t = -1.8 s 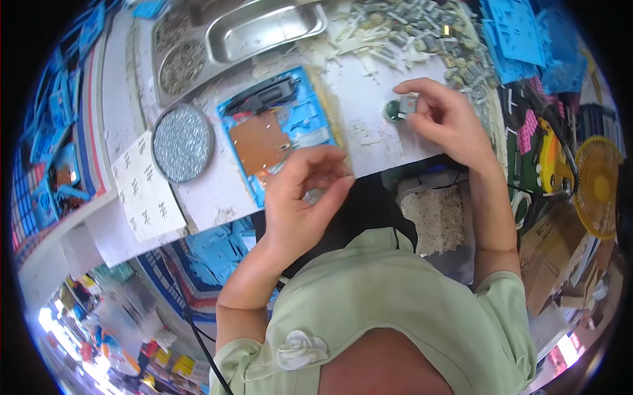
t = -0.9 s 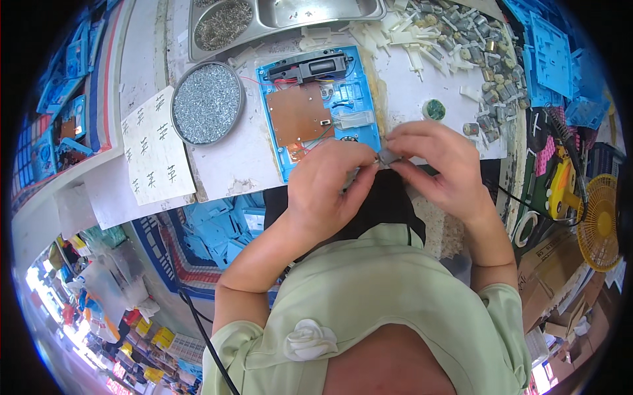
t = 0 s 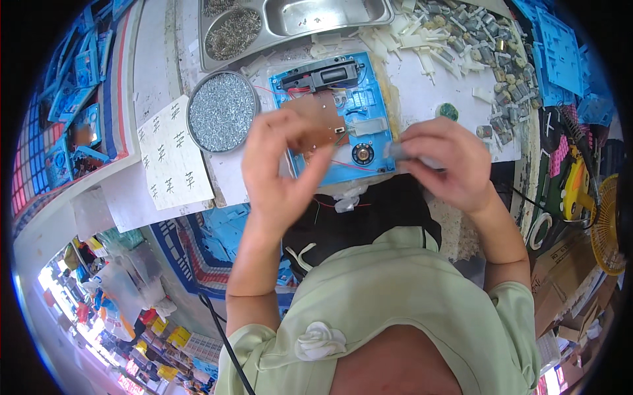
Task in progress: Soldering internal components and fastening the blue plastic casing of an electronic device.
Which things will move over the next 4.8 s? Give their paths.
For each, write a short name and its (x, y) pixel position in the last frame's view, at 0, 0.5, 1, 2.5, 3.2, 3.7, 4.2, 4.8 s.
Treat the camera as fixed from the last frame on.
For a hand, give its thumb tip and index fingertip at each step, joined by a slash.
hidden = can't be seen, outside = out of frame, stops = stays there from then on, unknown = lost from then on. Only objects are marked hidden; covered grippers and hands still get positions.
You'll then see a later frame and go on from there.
small silver motor: (398, 150) (400, 98) (364, 101) hidden (367, 98) stops
black soldering iron: (581, 140) (581, 140) (581, 140) (581, 140) (581, 140) (539, 139) (460, 144) (442, 134)
left hand: (328, 149)/(314, 125) (344, 102)/(341, 93) (310, 104)/(307, 99) (342, 112)/(351, 102) (350, 103)/(351, 95) stops
right hand: (407, 160)/(407, 141) (405, 113)/(407, 89) (374, 105)/(377, 90) (353, 85)/(351, 77) (569, 176)/(571, 163) (586, 227)/(586, 218) (449, 157)/(459, 142) (424, 148)/(434, 130)

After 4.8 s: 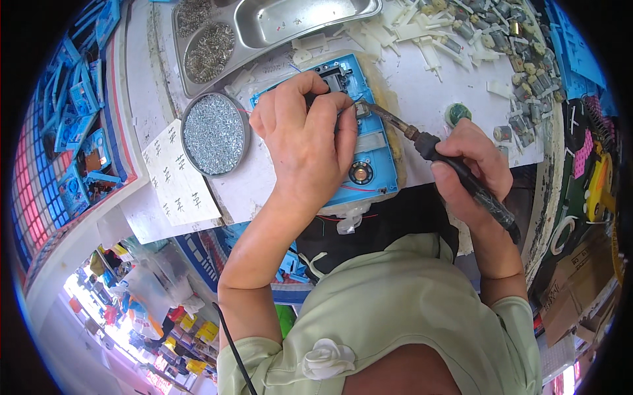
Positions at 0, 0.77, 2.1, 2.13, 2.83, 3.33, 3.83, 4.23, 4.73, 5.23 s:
black soldering iron: (445, 159) (451, 164) (447, 169) (446, 169) (446, 173) (451, 172) (455, 171) (463, 169) (465, 152) (462, 146)
left hand: (344, 111)/(345, 100) (346, 111)/(348, 100) (355, 127)/(353, 115) (355, 127)/(352, 114) (356, 126)/(352, 115) (355, 128)/(351, 116) (357, 126)/(350, 116) (356, 129)/(351, 113) (265, 117)/(251, 109) (300, 132)/(295, 119)
right hand: (430, 164)/(441, 144) (437, 166)/(451, 150) (432, 175)/(446, 156) stops

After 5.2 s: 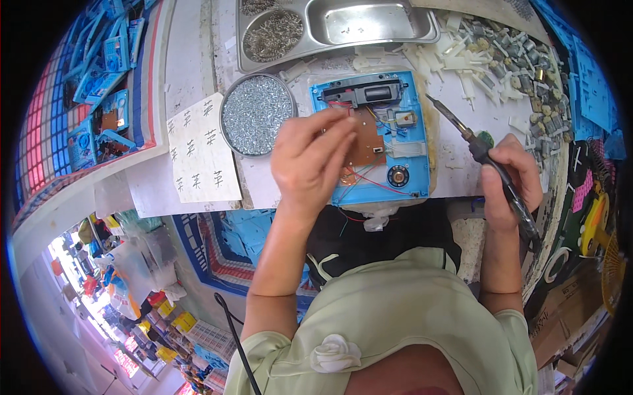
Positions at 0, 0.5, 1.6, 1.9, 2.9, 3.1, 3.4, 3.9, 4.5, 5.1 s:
black soldering iron: (491, 163) (490, 137) (405, 100) (434, 98) (445, 163) (445, 161) (440, 163) (446, 165) (448, 158) (443, 154)
left hand: (348, 130)/(348, 116) (385, 111)/(387, 97) (375, 128)/(371, 117) (365, 125)/(360, 120) (360, 118)/(357, 120) (359, 118)/(356, 118) (359, 116)/(355, 116) (358, 116)/(356, 116) (365, 116)/(357, 115) (364, 116)/(358, 116)
right hand: (479, 167)/(492, 149) (476, 147)/(489, 117) (390, 118)/(381, 77) (404, 116)/(407, 74) (435, 168)/(440, 142) (433, 167)/(438, 141) (430, 169)/(430, 146) (437, 170)/(438, 148) (441, 164)/(437, 143) (437, 159)/(431, 139)

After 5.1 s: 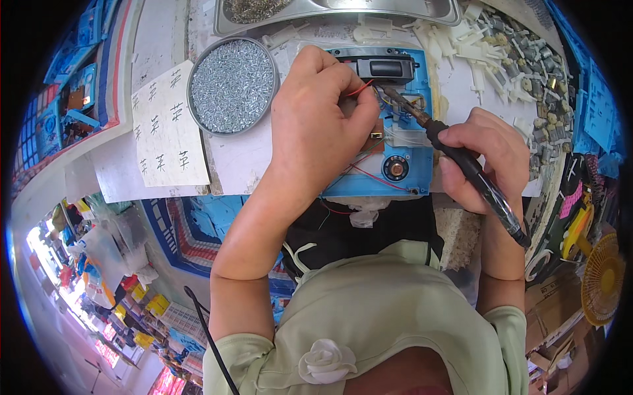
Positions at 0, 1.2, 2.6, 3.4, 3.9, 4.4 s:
black soldering iron: (456, 151) (463, 155) (514, 167) (445, 108) (511, 167) (485, 190)
left hand: (363, 94)/(356, 93) (364, 92)/(355, 93) (396, 137)/(403, 127) (391, 126)/(388, 118) (378, 150)/(387, 141) (374, 155)/(383, 147)
right hand: (446, 155)/(446, 133) (450, 162)/(457, 136) (503, 177)/(526, 150) (415, 120)/(425, 71) (508, 177)/(518, 147) (473, 196)/(470, 171)

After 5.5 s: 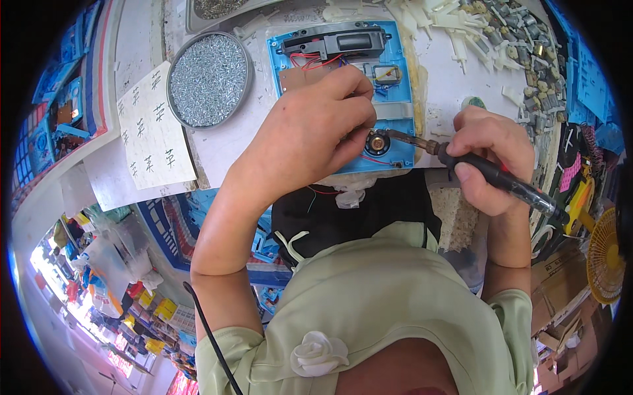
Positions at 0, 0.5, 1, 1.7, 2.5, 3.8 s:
black soldering iron: (471, 164) (491, 166) (478, 165) (473, 167) (505, 177) (595, 166)
left hand: (356, 133)/(361, 123) (355, 132)/(364, 123) (358, 134)/(365, 130) (359, 135)/(364, 129) (338, 134)/(359, 116) (349, 98)/(348, 87)
right hand: (459, 169)/(455, 145) (484, 178)/(481, 146) (465, 174)/(463, 149) (461, 173)/(457, 153) (496, 184)/(498, 156) (513, 159)/(515, 145)

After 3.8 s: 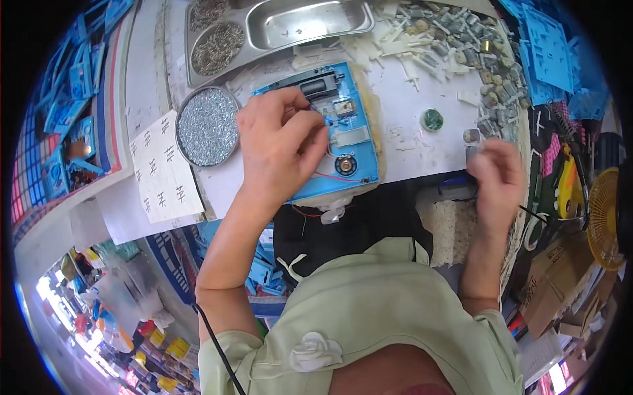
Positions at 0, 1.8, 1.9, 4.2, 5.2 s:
blue plastic casing cover: hidden hidden hidden (571, 60) (272, 72)
left hand: (321, 132)/(318, 123) (341, 116)/(335, 102) (340, 116)/(334, 103) (340, 102)/(343, 90) (214, 76)/(235, 57)
right hand: (478, 155)/(479, 142) (363, 103)/(370, 106) (362, 105)/(371, 106) unknown

